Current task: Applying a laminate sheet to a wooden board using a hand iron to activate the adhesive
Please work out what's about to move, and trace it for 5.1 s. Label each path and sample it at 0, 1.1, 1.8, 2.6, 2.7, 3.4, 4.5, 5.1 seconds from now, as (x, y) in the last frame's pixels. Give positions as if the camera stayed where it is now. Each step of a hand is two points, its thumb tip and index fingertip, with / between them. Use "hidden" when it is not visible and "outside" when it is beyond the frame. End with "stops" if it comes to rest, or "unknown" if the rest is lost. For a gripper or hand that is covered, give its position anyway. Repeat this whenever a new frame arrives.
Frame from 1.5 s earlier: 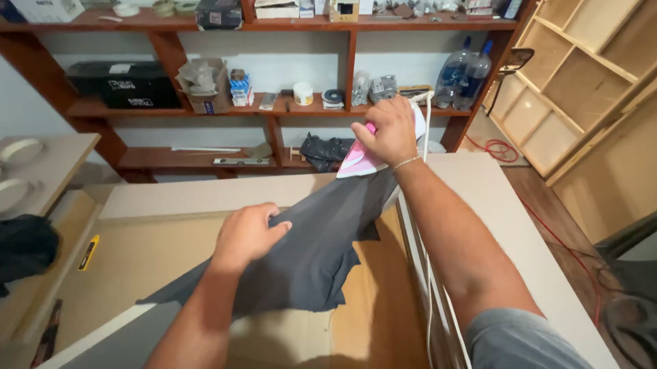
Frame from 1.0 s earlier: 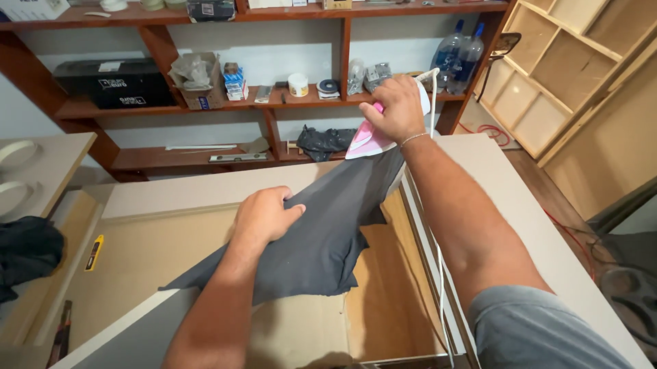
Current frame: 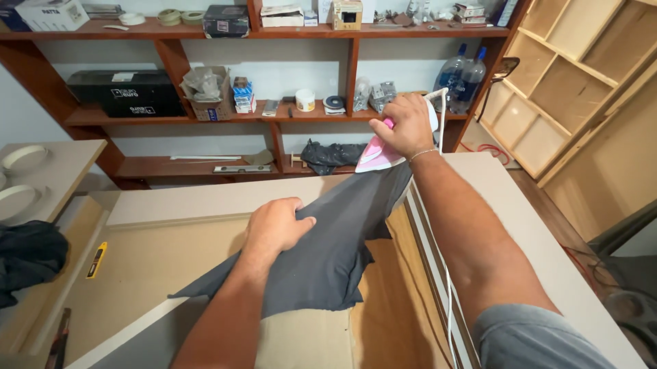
pink and white clothes iron: (394, 144) (393, 142) (393, 142) (394, 142) (395, 142) (396, 138) (349, 172) (338, 181)
left hand: (313, 223)/(300, 219) (311, 220)/(302, 213) (310, 220)/(301, 213) (313, 221)/(303, 214) (312, 222)/(303, 214) (262, 250)/(252, 250) (253, 258)/(243, 259) (253, 264)/(246, 255)
right hand: (369, 121)/(386, 122) (369, 119)/(384, 121) (370, 120)/(384, 121) (371, 120)/(386, 122) (371, 121)/(386, 122) (373, 118)/(389, 122) (317, 145)/(338, 152) (302, 161)/(326, 160)

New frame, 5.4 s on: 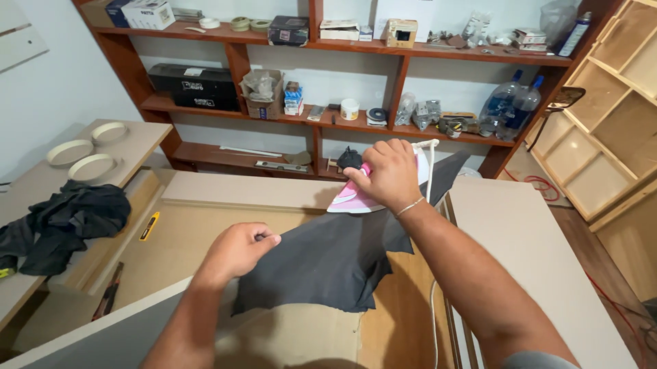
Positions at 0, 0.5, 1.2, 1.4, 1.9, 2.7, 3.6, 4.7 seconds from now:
pink and white clothes iron: (377, 188) (344, 202) (337, 203) (336, 200) (338, 202) (338, 204) (296, 225) (287, 226)
left hand: (277, 242)/(275, 246) (271, 238)/(269, 244) (249, 249)/(247, 243) (234, 265)/(234, 247) (236, 270)/(241, 261) (242, 269)/(231, 257) (236, 269)/(227, 263) (230, 276)/(225, 271)
right hand: (345, 170)/(370, 165) (314, 184)/(336, 181) (308, 185)/(329, 182) (308, 183)/(331, 181) (309, 187)/(333, 182) (314, 176)/(337, 179) (272, 203)/(300, 197) (249, 217)/(277, 208)

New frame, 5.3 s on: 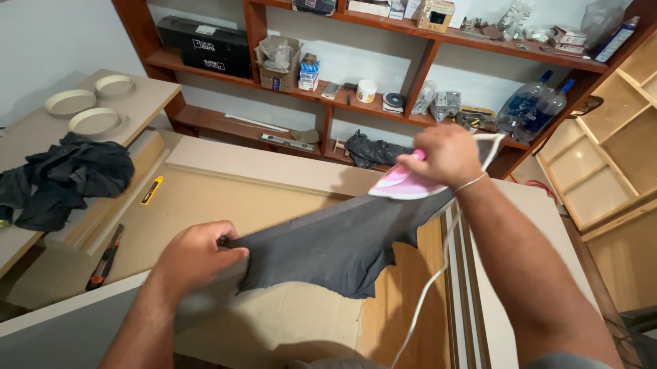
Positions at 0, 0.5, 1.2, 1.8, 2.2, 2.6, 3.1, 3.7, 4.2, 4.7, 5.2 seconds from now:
pink and white clothes iron: (423, 175) (408, 179) (302, 208) (334, 204) (414, 173) (440, 163) (361, 188) (308, 207) (380, 188) (448, 162) (388, 182)
left hand: (244, 256)/(236, 251) (243, 254)/(236, 250) (252, 255)/(222, 188) (249, 245)/(245, 229) (249, 245)/(245, 237) (250, 246)/(248, 239) (252, 247)/(246, 230) (252, 249)/(242, 205) (249, 245)/(248, 235) stops
right hand: (399, 157)/(421, 153) (384, 159)/(407, 158) (263, 188)/(294, 185) (297, 186)/(328, 183) (390, 155)/(413, 152) (417, 144)/(437, 141) (328, 167)/(355, 165) (268, 192)/(298, 185) (351, 172)/(378, 168) (427, 141)/(450, 142) (358, 160)/(384, 161)

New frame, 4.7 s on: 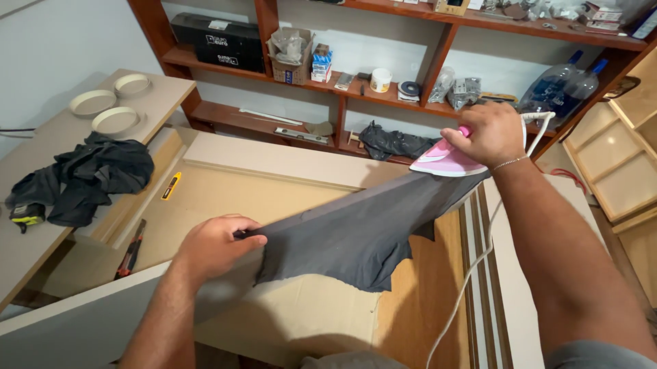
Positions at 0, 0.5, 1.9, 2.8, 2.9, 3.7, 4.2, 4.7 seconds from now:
pink and white clothes iron: (464, 152) (400, 174) (428, 162) (332, 196) (320, 200) (450, 154) (464, 152) (479, 141)
left hand: (263, 242)/(264, 233) (263, 241)/(261, 233) (266, 244)/(256, 238) (266, 242)/(248, 243) (266, 244)/(246, 245) (261, 241)/(244, 241) (301, 231)/(284, 210) (383, 191)/(375, 180)
right hand: (441, 131)/(466, 131) (369, 153)/(396, 152) (402, 143)/(426, 142) (294, 177)/(323, 175) (280, 182)/(310, 178) (427, 135)/(449, 134) (439, 127)/(461, 130) (454, 118)/(474, 120)

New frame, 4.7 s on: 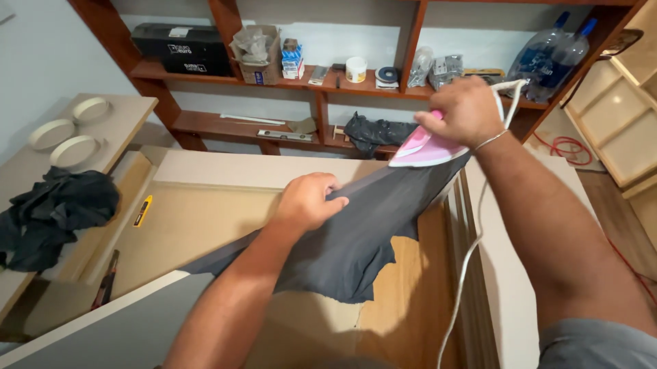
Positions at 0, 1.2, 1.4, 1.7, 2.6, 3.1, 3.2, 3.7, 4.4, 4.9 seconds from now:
pink and white clothes iron: (445, 138) (482, 127) stops
left hand: (346, 204)/(338, 192) (353, 213)/(336, 216) (352, 216)/(337, 218) (354, 215)/(338, 218) (287, 248)/(276, 225) (217, 258)/(216, 245) (217, 259)/(212, 247) stops
right hand: (414, 116)/(437, 115) (456, 102)/(477, 104) stops

